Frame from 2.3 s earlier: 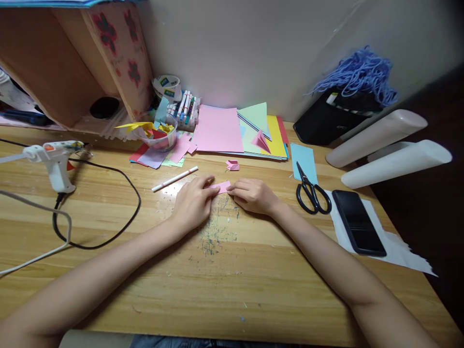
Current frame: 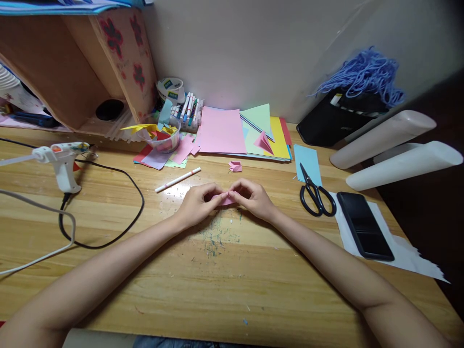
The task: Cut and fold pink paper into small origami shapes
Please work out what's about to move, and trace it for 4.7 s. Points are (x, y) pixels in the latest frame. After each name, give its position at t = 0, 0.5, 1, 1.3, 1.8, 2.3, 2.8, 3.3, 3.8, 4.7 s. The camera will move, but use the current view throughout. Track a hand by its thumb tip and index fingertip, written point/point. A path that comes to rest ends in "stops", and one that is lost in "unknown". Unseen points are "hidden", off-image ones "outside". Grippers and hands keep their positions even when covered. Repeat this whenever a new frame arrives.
left hand: (226, 196)/(226, 200) (225, 202)/(225, 205) (226, 200)/(224, 201) (226, 203)/(224, 204) (226, 203)/(223, 204) (226, 204)/(223, 205) (226, 205)/(223, 207) (227, 200)/(226, 203) (218, 188)/(223, 192) (223, 193)/(224, 197)

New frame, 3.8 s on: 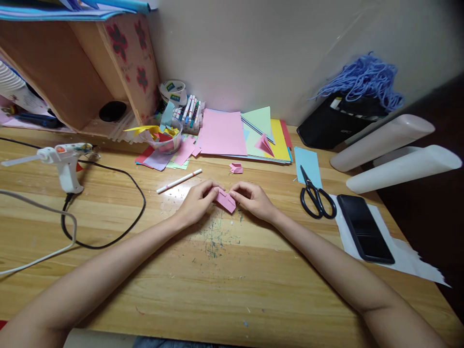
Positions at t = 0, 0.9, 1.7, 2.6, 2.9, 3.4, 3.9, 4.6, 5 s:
left hand: (219, 190)/(224, 194) (224, 195)/(225, 198) (229, 199)/(225, 200) (227, 203)/(224, 204) (226, 204)/(223, 205) (224, 196)/(223, 195) (226, 197)/(223, 201) stops
right hand: (231, 195)/(230, 198) (228, 197)/(229, 198) (229, 199)/(231, 201) (230, 200)/(232, 203) (228, 205)/(231, 205) (229, 199)/(232, 199) (232, 193)/(234, 198) (232, 201)/(232, 202) (230, 205)/(231, 203)

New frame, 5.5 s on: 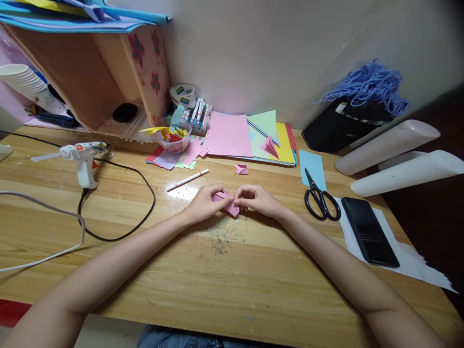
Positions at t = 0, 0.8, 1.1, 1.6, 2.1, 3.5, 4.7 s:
small folded pink paper: (228, 204) (232, 205) (233, 207) (232, 203) (229, 202) (236, 197) (234, 207)
right hand: (234, 203)/(236, 203) (238, 203)/(238, 204) (239, 204)/(238, 205) (237, 201)/(238, 202) (237, 200)/(237, 202) (239, 191)/(241, 192) (234, 203)/(238, 205)

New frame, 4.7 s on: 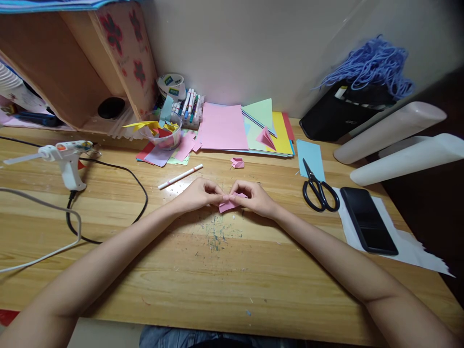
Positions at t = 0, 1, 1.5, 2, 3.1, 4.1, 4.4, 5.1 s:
small folded pink paper: (229, 203) (228, 210) (229, 204) (229, 205) (230, 201) (231, 204) (227, 189) (228, 197)
left hand: (230, 199)/(225, 205) (225, 207)/(224, 211) (227, 199)/(224, 205) (227, 200)/(224, 205) (227, 197)/(223, 203) (227, 202)/(222, 205) (223, 188)/(217, 194) (225, 191)/(225, 201)
right hand: (229, 199)/(233, 200) (229, 206)/(230, 207) (229, 201)/(233, 201) (229, 202)/(233, 202) (229, 198)/(232, 198) (229, 198)/(231, 201) (232, 187)/(230, 189) (230, 192)/(232, 191)

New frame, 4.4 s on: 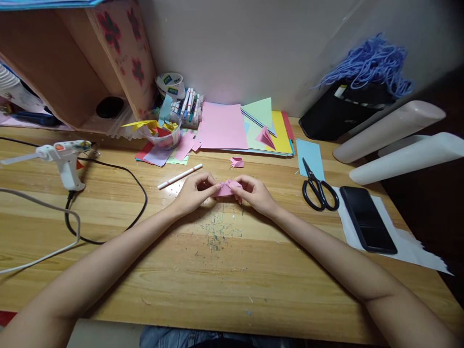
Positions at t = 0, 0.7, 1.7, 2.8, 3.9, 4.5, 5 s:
small folded pink paper: (227, 189) (227, 196) (227, 203) (228, 203) (224, 189) (228, 185) (228, 190)
left hand: (222, 188)/(216, 193) (225, 191)/(225, 201) (224, 192)/(225, 199) (229, 197)/(227, 202) (222, 184)/(219, 188) (227, 190)/(226, 193) (228, 193)/(231, 198)
right hand: (232, 187)/(230, 188) (230, 191)/(231, 191) (233, 199)/(225, 196) (231, 194)/(232, 195) (227, 197)/(232, 198) (234, 188)/(232, 182) (237, 192)/(226, 183)

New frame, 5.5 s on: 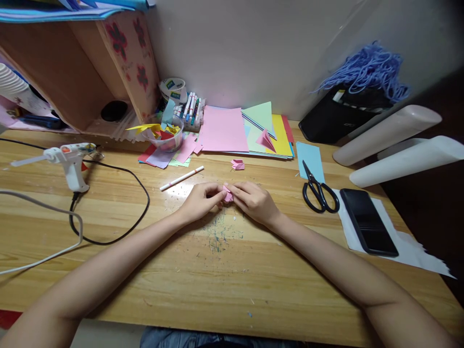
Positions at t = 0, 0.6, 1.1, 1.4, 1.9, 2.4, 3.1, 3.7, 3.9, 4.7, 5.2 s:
left hand: (229, 193)/(228, 201) (230, 190)/(226, 201) (230, 192)/(228, 200) (230, 194)/(226, 199) (231, 199)/(226, 204) (230, 199)/(225, 203) (230, 202)/(226, 206) (227, 198)/(224, 202) (230, 197)/(225, 201) (232, 197)/(227, 201) (229, 192)/(225, 199)
right hand: (233, 196)/(224, 187) (232, 198)/(223, 189) (231, 193)/(229, 198) (230, 195)/(228, 195) (230, 198)/(232, 203) (229, 200)/(229, 207) (231, 200)/(232, 210) (231, 200)/(233, 211) (230, 200)/(232, 209) (233, 195)/(233, 201) (231, 195)/(232, 200)

